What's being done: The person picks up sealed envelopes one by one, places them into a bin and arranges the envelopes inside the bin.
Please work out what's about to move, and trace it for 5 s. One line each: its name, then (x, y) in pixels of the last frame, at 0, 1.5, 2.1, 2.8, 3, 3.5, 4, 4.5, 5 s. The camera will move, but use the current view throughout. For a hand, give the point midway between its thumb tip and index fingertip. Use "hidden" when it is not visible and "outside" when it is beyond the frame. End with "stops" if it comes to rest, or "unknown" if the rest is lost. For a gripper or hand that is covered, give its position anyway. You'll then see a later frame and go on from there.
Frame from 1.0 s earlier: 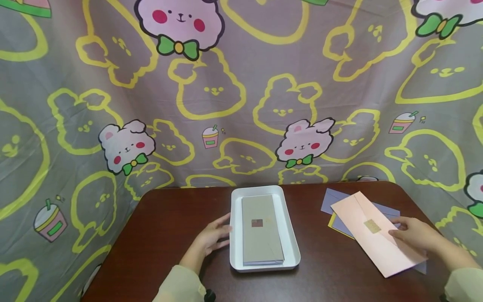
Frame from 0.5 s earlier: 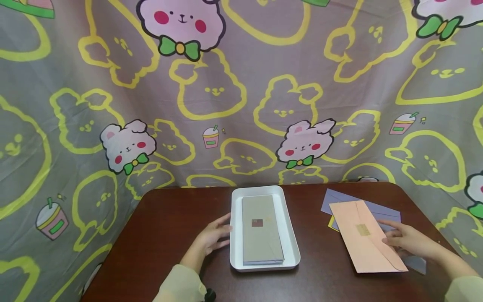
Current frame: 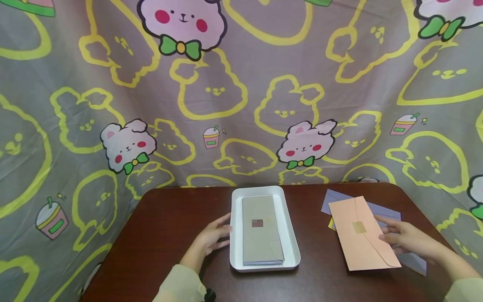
pink envelope with gold seal: (361, 232) (325, 211) (309, 211) (289, 216) (286, 217) (273, 222) (266, 224) (262, 225) (260, 225)
right hand: (379, 226) (340, 207) (322, 207) (301, 210) (297, 210) (284, 215) (278, 217) (273, 221) (269, 226)

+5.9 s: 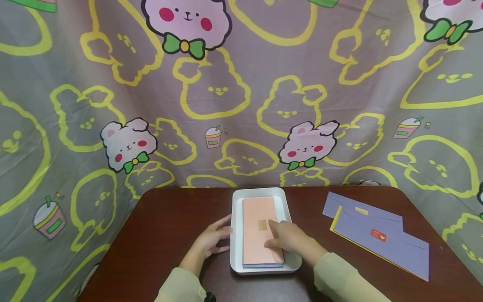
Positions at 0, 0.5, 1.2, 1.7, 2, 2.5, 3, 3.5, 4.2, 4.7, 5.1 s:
right hand: (267, 234) (268, 233) (269, 230) (271, 226) (274, 219) (293, 208) (317, 205) (338, 208) (358, 218) (376, 229) (382, 233)

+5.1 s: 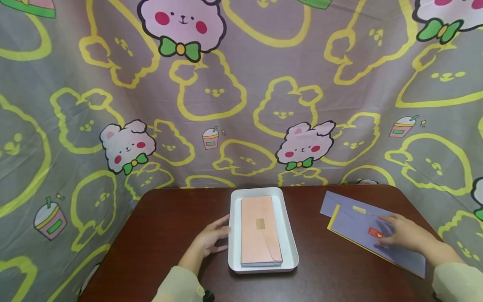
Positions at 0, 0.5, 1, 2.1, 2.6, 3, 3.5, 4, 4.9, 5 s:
purple envelope with red seal: (375, 237) (375, 237) hidden (382, 236) (382, 237) (377, 239) (370, 242) (364, 237) (344, 220) (341, 218)

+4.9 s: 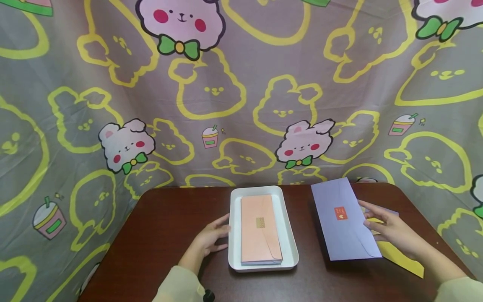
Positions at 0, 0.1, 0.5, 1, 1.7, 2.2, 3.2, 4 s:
purple envelope with red seal: (344, 218) (341, 216) (324, 214) (308, 211) (281, 214) (271, 221) (262, 224) (259, 229)
right hand: (360, 212) (357, 211) (341, 209) (324, 206) (295, 208) (284, 215) (273, 221) (270, 232)

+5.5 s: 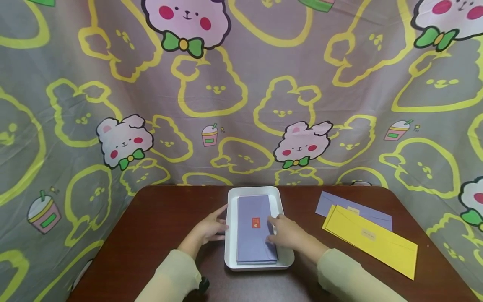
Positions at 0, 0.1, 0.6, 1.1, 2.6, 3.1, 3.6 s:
right hand: (267, 230) (267, 228) (270, 218) (292, 213) (374, 228) (379, 238) unknown

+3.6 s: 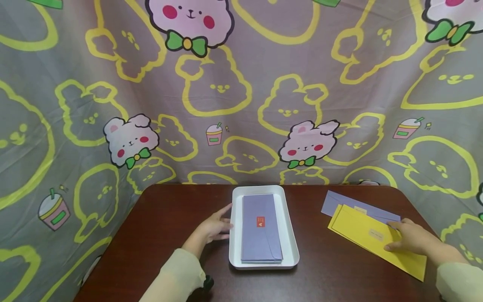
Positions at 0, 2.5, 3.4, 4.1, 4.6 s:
yellow envelope with pale seal: hidden (361, 228) (325, 208) (290, 206) (273, 215)

